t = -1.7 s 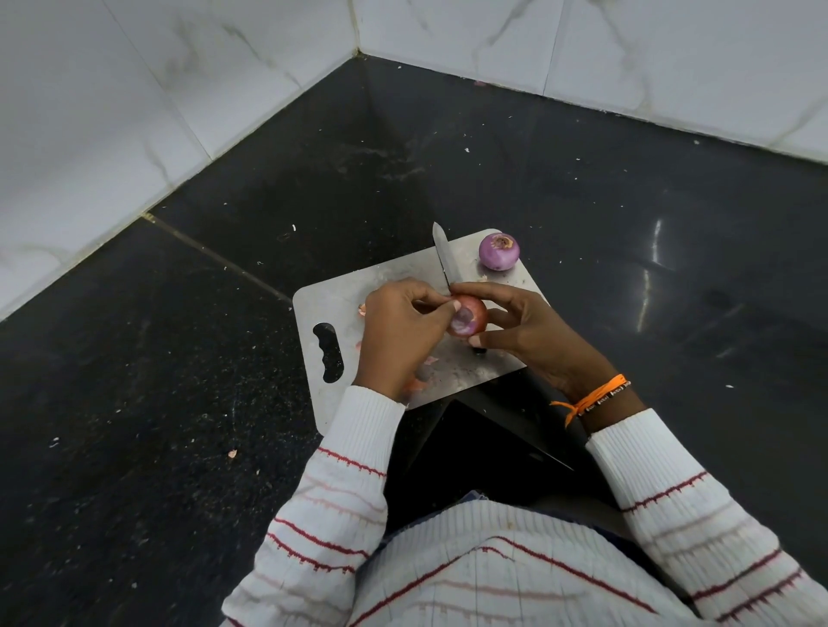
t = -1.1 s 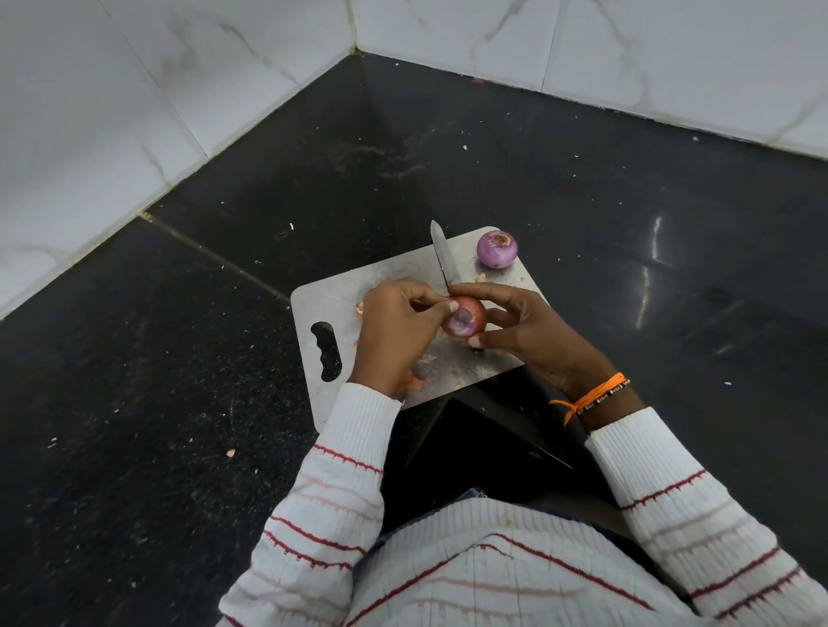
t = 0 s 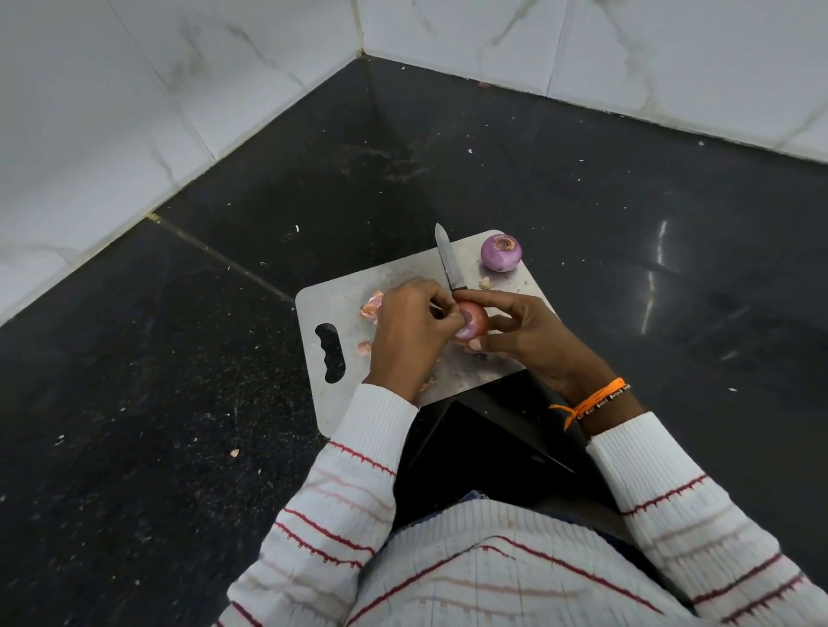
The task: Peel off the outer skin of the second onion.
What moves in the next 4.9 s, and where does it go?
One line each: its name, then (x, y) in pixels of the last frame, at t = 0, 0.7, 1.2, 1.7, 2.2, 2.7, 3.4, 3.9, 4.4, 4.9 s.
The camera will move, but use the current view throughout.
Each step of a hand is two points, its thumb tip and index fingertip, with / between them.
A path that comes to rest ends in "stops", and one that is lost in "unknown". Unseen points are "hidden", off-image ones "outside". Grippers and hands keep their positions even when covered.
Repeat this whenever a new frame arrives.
small red onion: (468, 321) (479, 311) (478, 311) (483, 301) (487, 296) (488, 289) (489, 302) (482, 298) (481, 299) (490, 296)
left hand: (458, 304)/(456, 305) (479, 294)/(470, 284) (453, 289)/(457, 291) (485, 286)/(471, 281) (450, 286)/(451, 288) (464, 279)/(469, 265) (480, 296)/(475, 283) (464, 287)/(464, 278) (462, 290)/(460, 291) (449, 290)/(460, 273)
right hand: (466, 349)/(453, 296) (473, 343)/(473, 291) (475, 343)/(473, 291) (480, 336)/(480, 283) (479, 330)/(476, 273) (487, 316)/(479, 264) (487, 332)/(476, 278) (478, 326)/(469, 276) (478, 324)/(473, 277) (492, 312)/(480, 272)

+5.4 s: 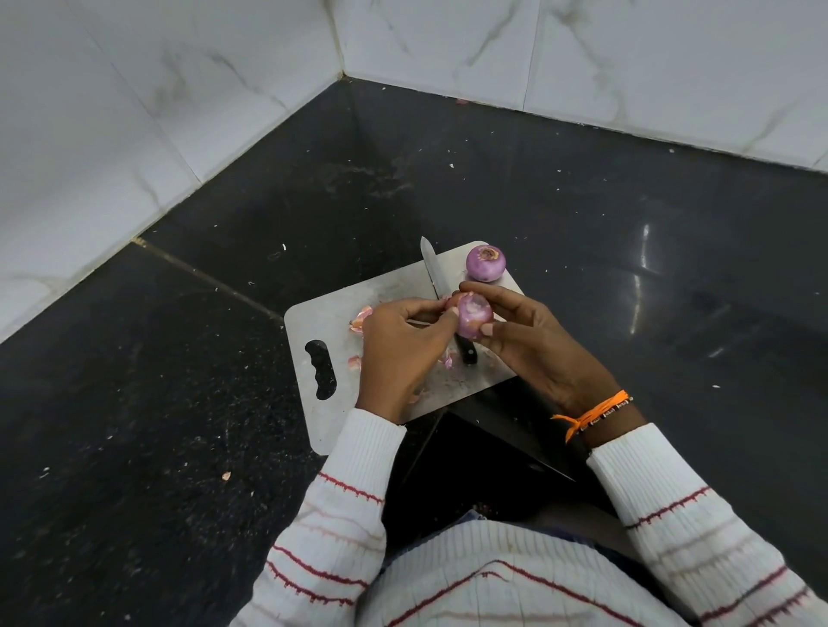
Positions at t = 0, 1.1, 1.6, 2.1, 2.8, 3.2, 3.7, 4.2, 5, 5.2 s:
small red onion: (470, 314) (458, 312) (458, 311) (467, 308) (449, 319) (453, 326) (452, 323) (451, 312) (449, 321) (447, 324)
left hand: (455, 304)/(450, 295) (436, 304)/(437, 297) (433, 305)/(433, 303) (449, 299)/(452, 289) (460, 317)/(448, 297) (465, 322)/(455, 301) (462, 315)/(449, 300) (446, 314)/(450, 290) (459, 318)/(442, 299) (462, 321)/(445, 300)
right hand: (476, 331)/(458, 289) (456, 330)/(452, 286) (461, 331)/(453, 284) (455, 338)/(466, 286) (463, 308)/(461, 302) (470, 310)/(466, 308) (466, 306)/(463, 303) (483, 314)/(485, 314) (465, 308)/(461, 299) (465, 309)/(460, 304)

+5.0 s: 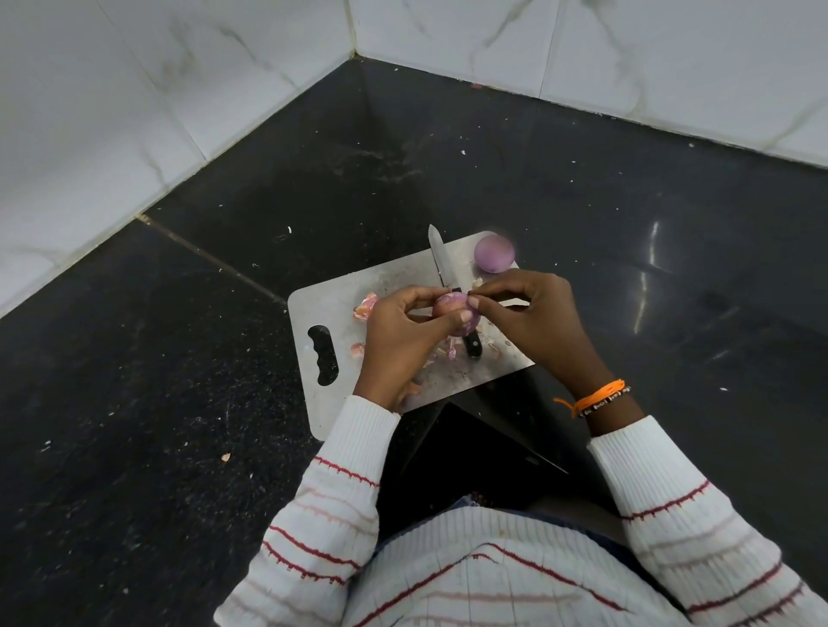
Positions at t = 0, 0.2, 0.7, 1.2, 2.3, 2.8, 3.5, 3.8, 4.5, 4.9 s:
small red onion: (455, 312) (454, 314) (464, 307) (457, 307) (456, 295) (464, 290) (450, 289) (455, 292) stops
left hand: (466, 309)/(450, 289) (469, 312)/(452, 289) (478, 314)/(458, 287) (479, 307)/(454, 286) (470, 301)/(454, 271) (466, 296)/(460, 274) (470, 292)/(446, 280) (472, 293)/(449, 284) (460, 298)/(450, 282) (463, 299)/(446, 278)
right hand: (472, 299)/(469, 290) (472, 300)/(467, 294) (488, 290)/(480, 279) (475, 297)/(473, 293) (468, 275)/(471, 275) (491, 302)/(493, 301) (469, 280)/(468, 274) (479, 279)/(474, 277) (488, 289)/(483, 292) (475, 284)/(469, 279)

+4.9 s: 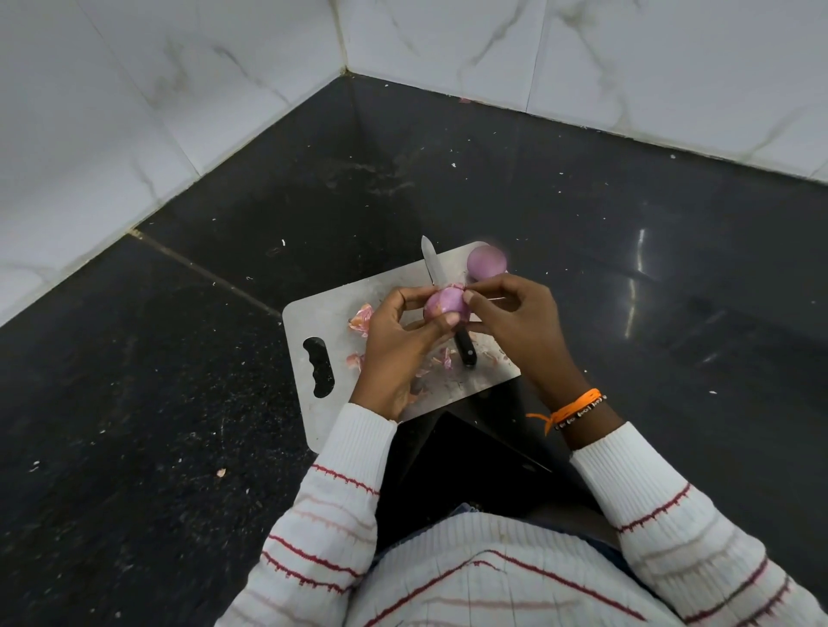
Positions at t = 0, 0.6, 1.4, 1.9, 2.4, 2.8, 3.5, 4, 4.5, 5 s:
left hand: (458, 310)/(440, 289) (455, 315)/(439, 301) (458, 309)/(446, 291) (457, 306)/(446, 285) (463, 309)/(450, 285) (458, 314)/(445, 289) (451, 313)/(441, 285) (431, 297)/(431, 288) (453, 308)/(435, 285) (456, 314)/(436, 286)
right hand: (468, 294)/(462, 290) (486, 291)/(473, 293) (475, 287)/(474, 287) (476, 288)/(468, 279) (479, 293)/(474, 290) (483, 293)/(475, 289) (471, 301)/(479, 322) (475, 290)/(462, 291) (460, 295)/(464, 298) (464, 288)/(460, 284)

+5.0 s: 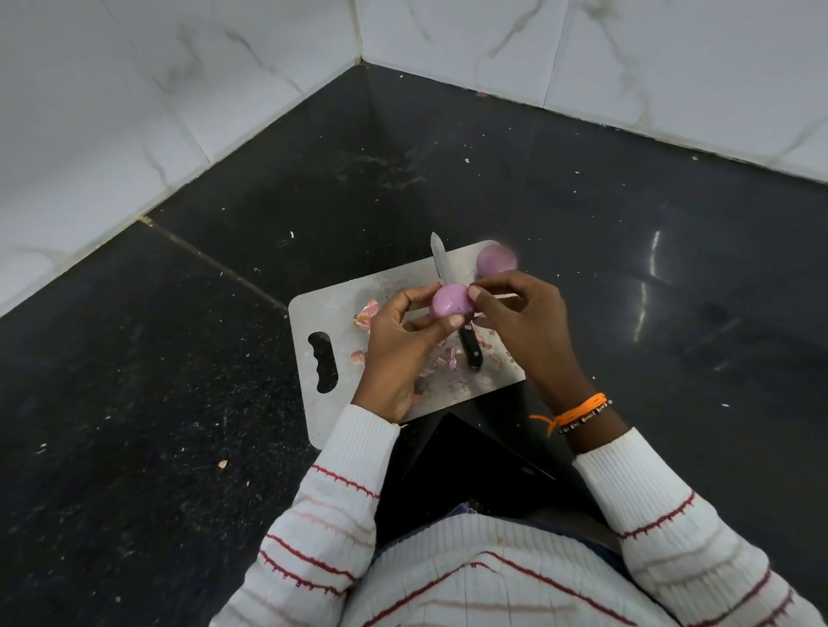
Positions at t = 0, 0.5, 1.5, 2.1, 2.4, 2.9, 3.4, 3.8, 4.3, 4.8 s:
left hand: (463, 315)/(443, 285) (466, 322)/(453, 292) (458, 315)/(450, 281) (463, 318)/(446, 294) (463, 321)/(445, 299) (464, 317)/(438, 297) (460, 312)/(449, 295) (454, 302)/(452, 286) (459, 307)/(457, 296) (462, 316)/(450, 292)
right hand: (472, 289)/(468, 284) (483, 298)/(476, 293) (501, 297)/(479, 292) (463, 301)/(462, 287) (468, 307)/(462, 294) (470, 305)/(465, 297) (484, 296)/(478, 298) (496, 311)/(489, 309) (488, 294)/(486, 295) (490, 296)/(476, 291)

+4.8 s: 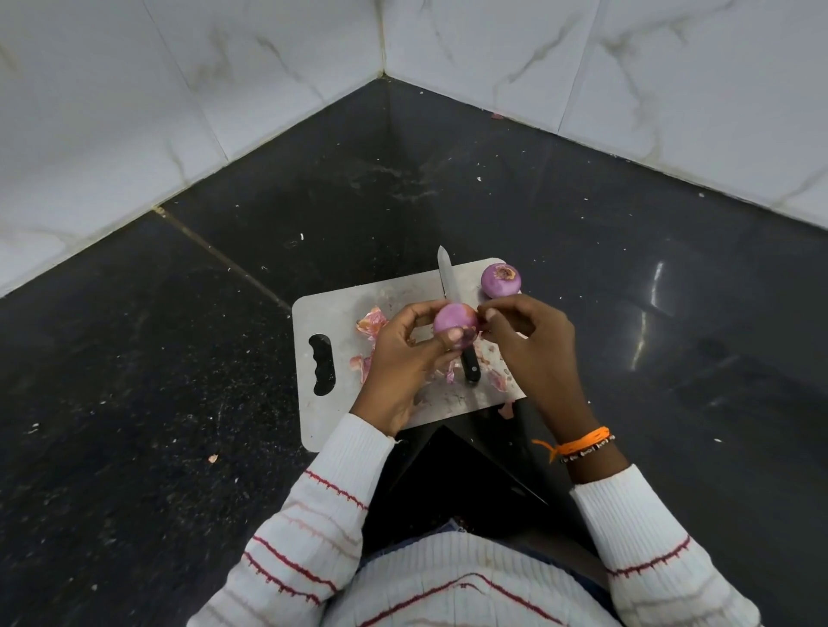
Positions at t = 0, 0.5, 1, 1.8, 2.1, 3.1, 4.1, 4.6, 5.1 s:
small red onion: (457, 324) (458, 332) (458, 332) (469, 330) (466, 334) (470, 329) (464, 334) (433, 321) (438, 326)
left hand: (464, 330)/(454, 305) (470, 342)/(460, 311) (470, 334)/(457, 309) (472, 342)/(473, 303) (470, 348)/(476, 309) (471, 343)/(476, 305) (472, 337)/(472, 307) (430, 318)/(430, 306) (448, 327)/(437, 310)
right hand: (493, 313)/(480, 307) (475, 323)/(476, 326) (477, 319)/(476, 314) (507, 318)/(495, 308) (484, 321)/(482, 316) (490, 317)/(486, 315) (476, 304)/(475, 314) (481, 315)/(466, 301) (454, 311)/(453, 307)

